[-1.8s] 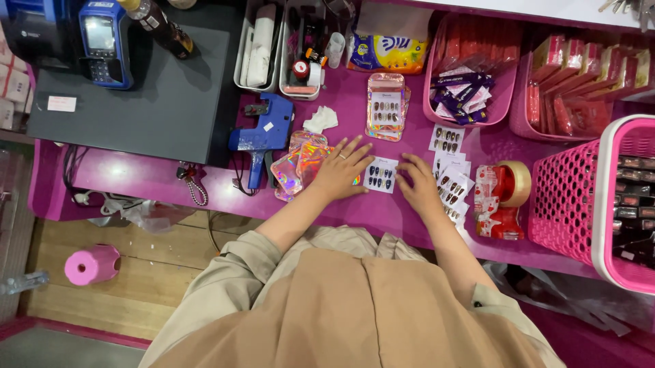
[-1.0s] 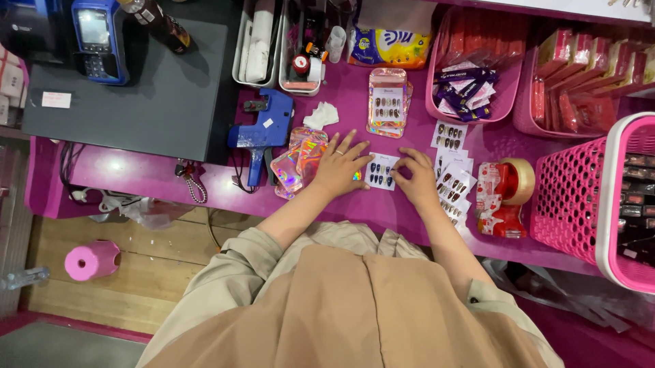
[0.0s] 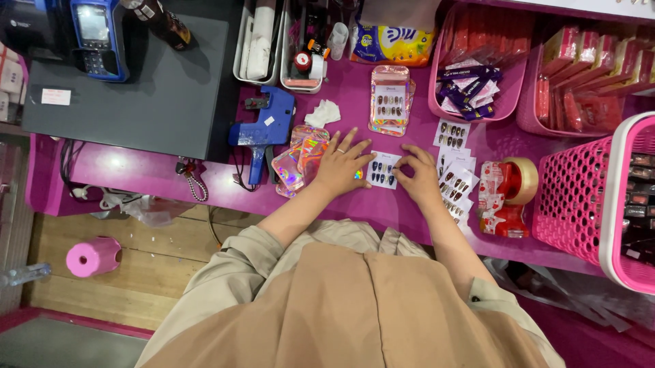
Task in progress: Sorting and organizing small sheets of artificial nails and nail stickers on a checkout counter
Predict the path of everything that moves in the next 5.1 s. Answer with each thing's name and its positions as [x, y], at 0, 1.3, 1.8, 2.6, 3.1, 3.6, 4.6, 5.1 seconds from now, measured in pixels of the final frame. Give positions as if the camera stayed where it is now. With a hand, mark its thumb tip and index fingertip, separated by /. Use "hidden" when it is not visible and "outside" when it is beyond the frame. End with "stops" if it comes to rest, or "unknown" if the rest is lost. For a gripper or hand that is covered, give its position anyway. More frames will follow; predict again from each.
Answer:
white card of dark blue nails: [384, 171] [383, 170] [384, 170] [382, 171] [382, 171] [384, 174] [439, 171] [448, 169]
left hand: [369, 187]/[373, 156] [368, 188]/[373, 155] [368, 188]/[373, 156] [368, 186]/[374, 155] [368, 187]/[373, 155] [367, 188]/[376, 154] [409, 188]/[427, 157] [379, 174]/[384, 144]
right hand: [394, 172]/[398, 165] [394, 172]/[396, 165] [394, 172]/[397, 163] [395, 172]/[396, 165] [397, 167]/[394, 154] [400, 164]/[398, 159] [456, 162]/[452, 154] [399, 147]/[396, 134]

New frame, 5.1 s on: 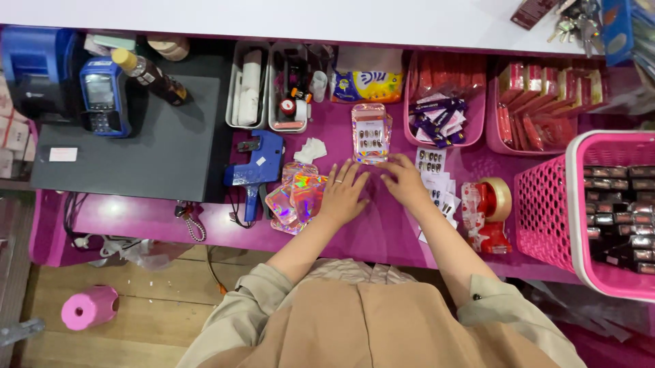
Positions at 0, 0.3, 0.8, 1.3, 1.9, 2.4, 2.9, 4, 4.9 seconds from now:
holographic zip pouch: [369, 132] [368, 131] [360, 151] [361, 157] [349, 163] [347, 172] [332, 165] [336, 177] [360, 191]
white card of brown nails: [370, 136] [369, 136] [362, 157] [362, 161] [346, 167] [341, 175] hidden hidden hidden
holographic pouch with patterned nails: hidden [385, 128] [372, 142] [367, 146] [360, 151] stops
left hand: [366, 203]/[367, 174] [352, 217]/[352, 185] [339, 206]/[334, 175] [346, 194]/[348, 177] [328, 171]/[326, 168] [327, 177]/[322, 154] [340, 180]/[332, 177] [347, 194]/[346, 188] [360, 197]/[361, 181]
right hand: [383, 176]/[378, 164] [363, 167]/[363, 149] [362, 177]/[369, 175] [369, 178]/[378, 170] [350, 179]/[364, 178] [362, 177]/[367, 167] [343, 186]/[349, 173] [361, 192]/[359, 189] [368, 193]/[363, 186]

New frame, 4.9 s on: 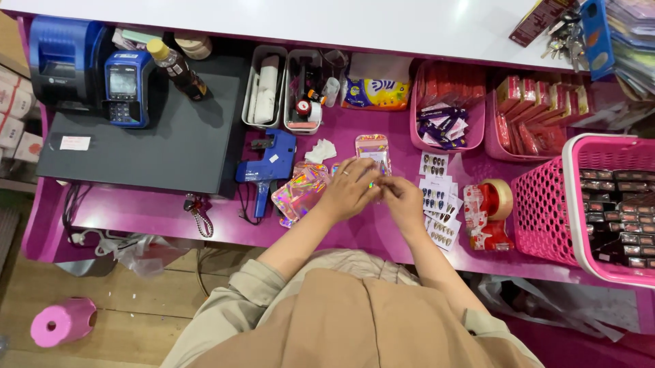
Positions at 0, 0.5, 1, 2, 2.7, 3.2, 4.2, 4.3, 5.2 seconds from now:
holographic zip pouch: [375, 186] [372, 181] [372, 176] [370, 180] [367, 177] [365, 177] [359, 183] [360, 183] [325, 188]
white card of brown nails: hidden [366, 184] [368, 178] [371, 180] [373, 179] [374, 179] [386, 180] [390, 181] [390, 211]
left hand: [379, 188]/[379, 173] [375, 205]/[374, 159] [374, 199]/[374, 157] [373, 197]/[373, 156] [372, 195]/[370, 156] [373, 197]/[367, 158] [368, 200]/[355, 166] [365, 201]/[351, 165] [381, 219]/[385, 205]
right hand: [381, 189]/[377, 181] [385, 188]/[378, 179] [382, 180]/[380, 171] [379, 184]/[379, 179] [385, 178]/[385, 175] [389, 177]/[390, 175] [407, 179]/[407, 178] [410, 180]/[410, 178] [388, 192]/[381, 179]

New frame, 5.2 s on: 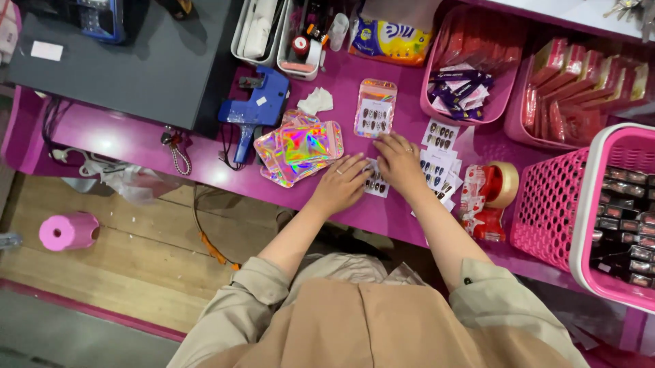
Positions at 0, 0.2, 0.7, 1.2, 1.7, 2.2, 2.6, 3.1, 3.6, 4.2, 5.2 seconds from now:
brown artificial nail: hidden [367, 172] [367, 174] [376, 149] stops
left hand: [364, 186]/[371, 173] [367, 192]/[368, 160] stops
right hand: [379, 159]/[375, 144] [384, 165]/[381, 158] [369, 177]/[369, 169] [378, 148]/[379, 142] [380, 178]/[381, 174] [387, 160]/[391, 158] [392, 166]/[392, 162] [386, 183]/[390, 180] [399, 162]/[399, 155] [378, 191]/[378, 187] [399, 171]/[399, 168]

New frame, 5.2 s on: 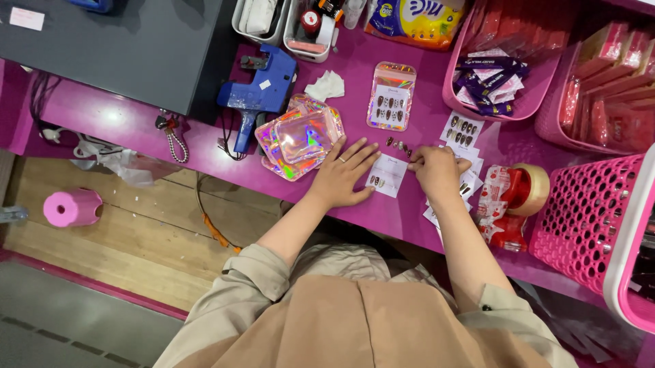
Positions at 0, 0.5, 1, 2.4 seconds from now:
right hand: [412, 168]/[413, 164] [418, 162]/[418, 157] [380, 185]/[380, 178] [395, 173]/[397, 165]

